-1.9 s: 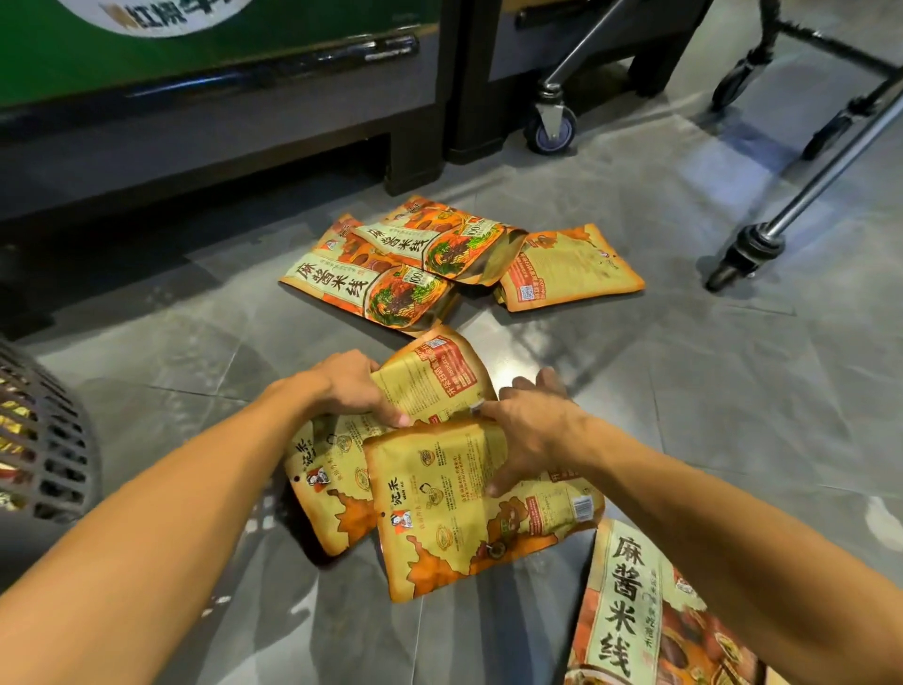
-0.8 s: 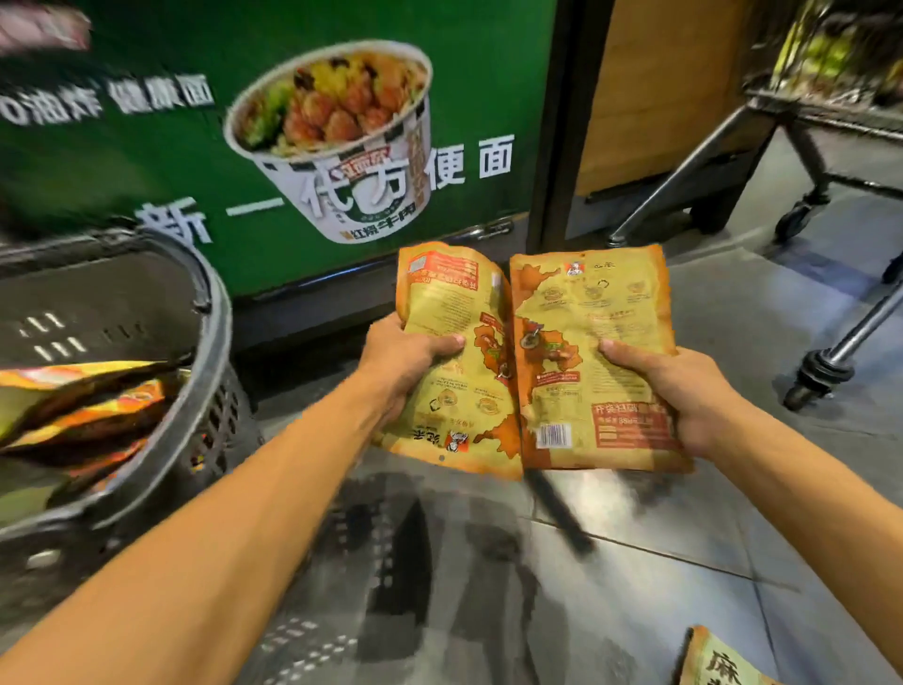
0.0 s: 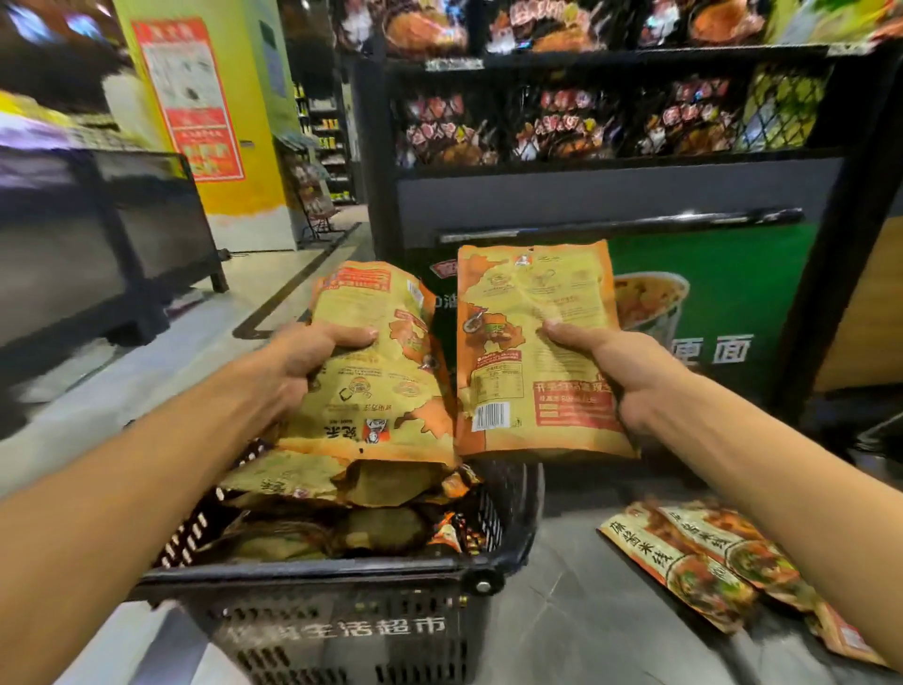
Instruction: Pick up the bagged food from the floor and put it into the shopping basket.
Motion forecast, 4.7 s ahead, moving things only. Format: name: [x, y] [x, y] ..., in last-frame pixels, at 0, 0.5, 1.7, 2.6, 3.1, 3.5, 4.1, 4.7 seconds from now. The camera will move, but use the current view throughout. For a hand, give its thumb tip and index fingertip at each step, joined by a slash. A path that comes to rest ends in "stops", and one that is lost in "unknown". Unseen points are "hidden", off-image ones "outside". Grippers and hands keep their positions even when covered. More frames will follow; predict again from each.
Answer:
yellow-orange rice noodle bag: [374, 367] [267, 440] [288, 465] [272, 465] [263, 479] stops
yellow-orange rice noodle bag: [539, 350] [409, 439] [394, 456] [339, 446] [347, 440] stops
left hand: [378, 340]/[362, 340] [300, 427]/[294, 435] [290, 450]/[267, 438] [286, 455]/[262, 444] [277, 431]/[261, 427] [368, 361]/[343, 358] [667, 451]/[629, 424] [680, 529]/[624, 509]
right hand: [530, 333]/[546, 339] [420, 421]/[432, 425] [417, 438]/[411, 442] [374, 424]/[369, 443] [363, 408]/[369, 430] [457, 363]/[473, 363] [767, 478]/[787, 470] [763, 514]/[790, 508]

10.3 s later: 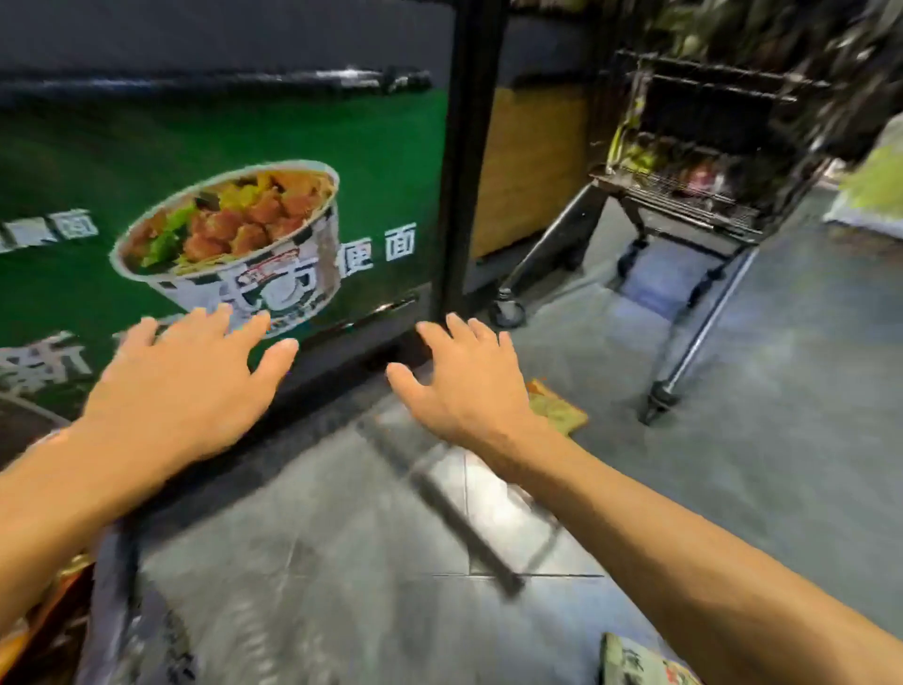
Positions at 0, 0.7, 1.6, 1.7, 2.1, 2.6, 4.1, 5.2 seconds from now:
yellow-orange rice noodle bag: [646, 664] [646, 664] outside outside outside [583, 466] hidden outside
yellow-orange rice noodle bag: hidden outside outside outside outside [724, 459] outside outside
left hand: [291, 339]/[262, 315] [627, 620]/[586, 565] outside outside outside/[658, 668] [539, 442]/[518, 409] outside outside
right hand: [393, 363]/[421, 322] outside outside outside outside [713, 459]/[694, 421] outside outside

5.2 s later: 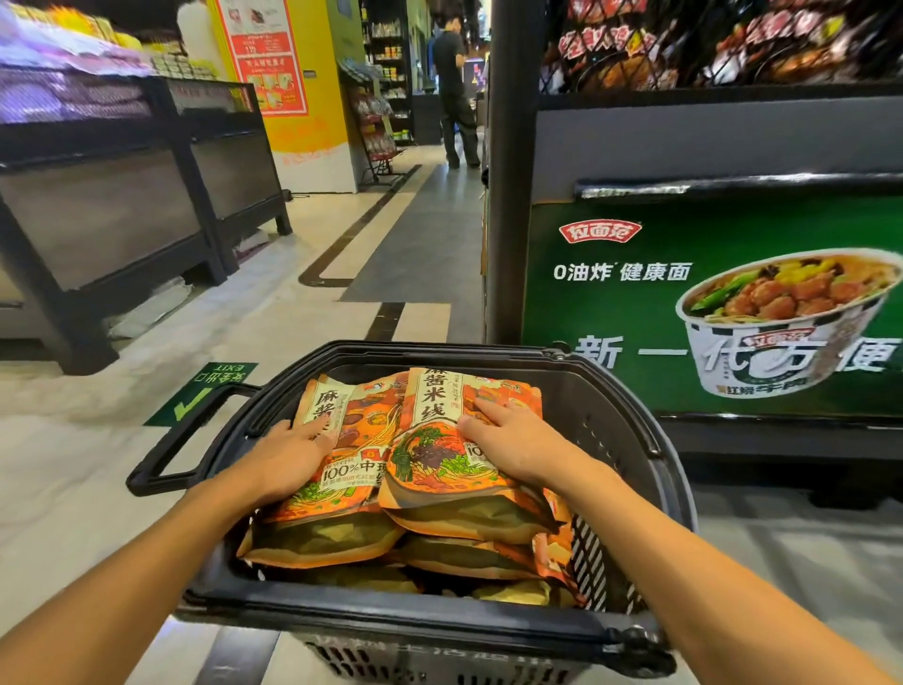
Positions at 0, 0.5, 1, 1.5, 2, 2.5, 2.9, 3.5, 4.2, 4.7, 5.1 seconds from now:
left hand: [334, 423]/[329, 409] [369, 381]/[348, 355] [688, 347]/[630, 313] outside outside outside outside outside outside outside outside
right hand: [457, 412]/[473, 394] [470, 383]/[488, 359] [792, 402]/[816, 371] outside outside outside unknown

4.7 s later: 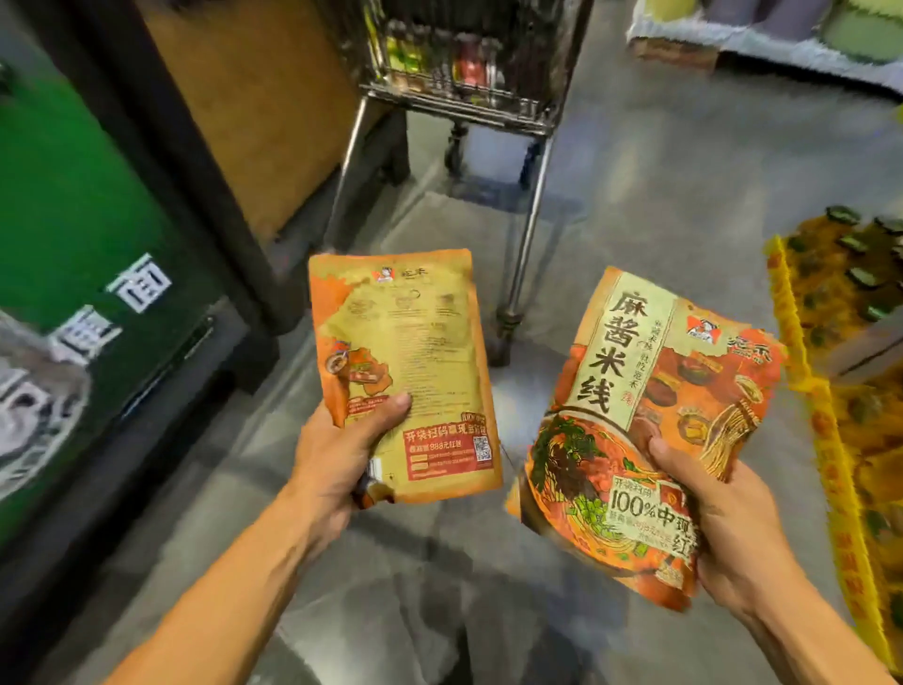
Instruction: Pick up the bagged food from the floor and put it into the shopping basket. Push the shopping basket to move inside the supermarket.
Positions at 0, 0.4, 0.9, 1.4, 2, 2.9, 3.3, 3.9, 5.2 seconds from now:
yellow-orange rice noodle bag: [406, 374] hidden hidden hidden hidden outside stops
yellow-orange rice noodle bag: [646, 431] hidden hidden hidden hidden outside stops
right hand: [651, 448]/[648, 426] [216, 316]/[295, 311] unknown

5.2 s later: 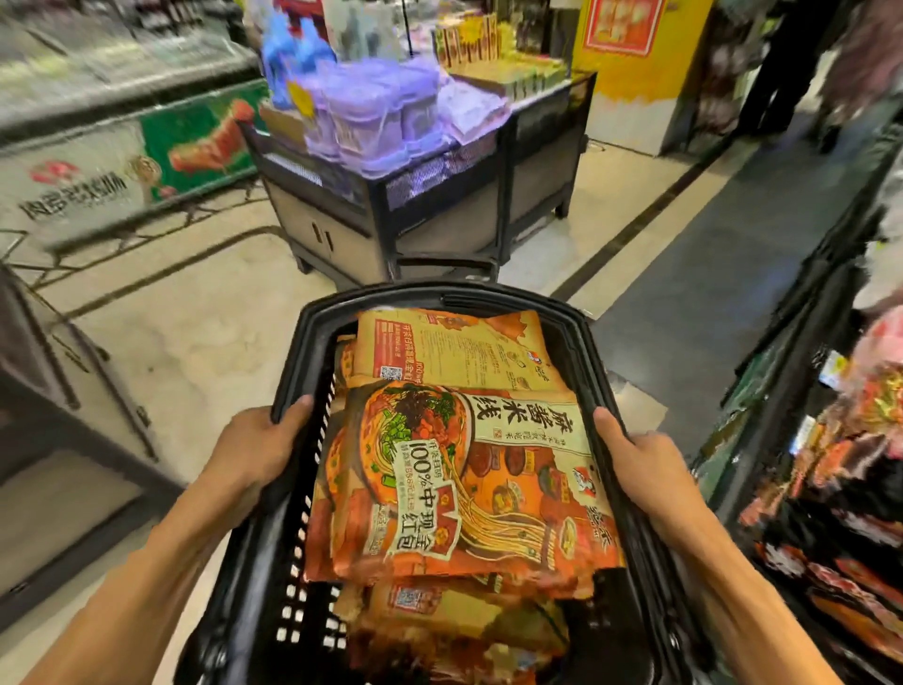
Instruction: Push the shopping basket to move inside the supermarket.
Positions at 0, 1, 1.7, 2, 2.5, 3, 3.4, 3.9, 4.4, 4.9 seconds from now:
black plastic shopping basket: [444, 501] [576, 153] [692, 100] [731, 89] [796, 82] [829, 89] [821, 112] [788, 178] [775, 205] [774, 210]
left hand: [314, 386]/[307, 428] [528, 134]/[515, 152] [648, 87]/[640, 98] [688, 80]/[681, 90] [753, 72]/[748, 77] [780, 88]/[772, 96] [785, 109]/[774, 118] [757, 171]/[746, 180] [746, 197]/[740, 202] [742, 203]/[736, 208]
right hand: [595, 400]/[599, 462] [673, 168]/[679, 182] [772, 111]/[758, 137] [804, 101]/[796, 117] [864, 90]/[851, 117] [890, 97]/[886, 112] [872, 126]/[866, 136] [834, 187]/[824, 200] [818, 216]/[811, 227] [818, 221]/[809, 232]

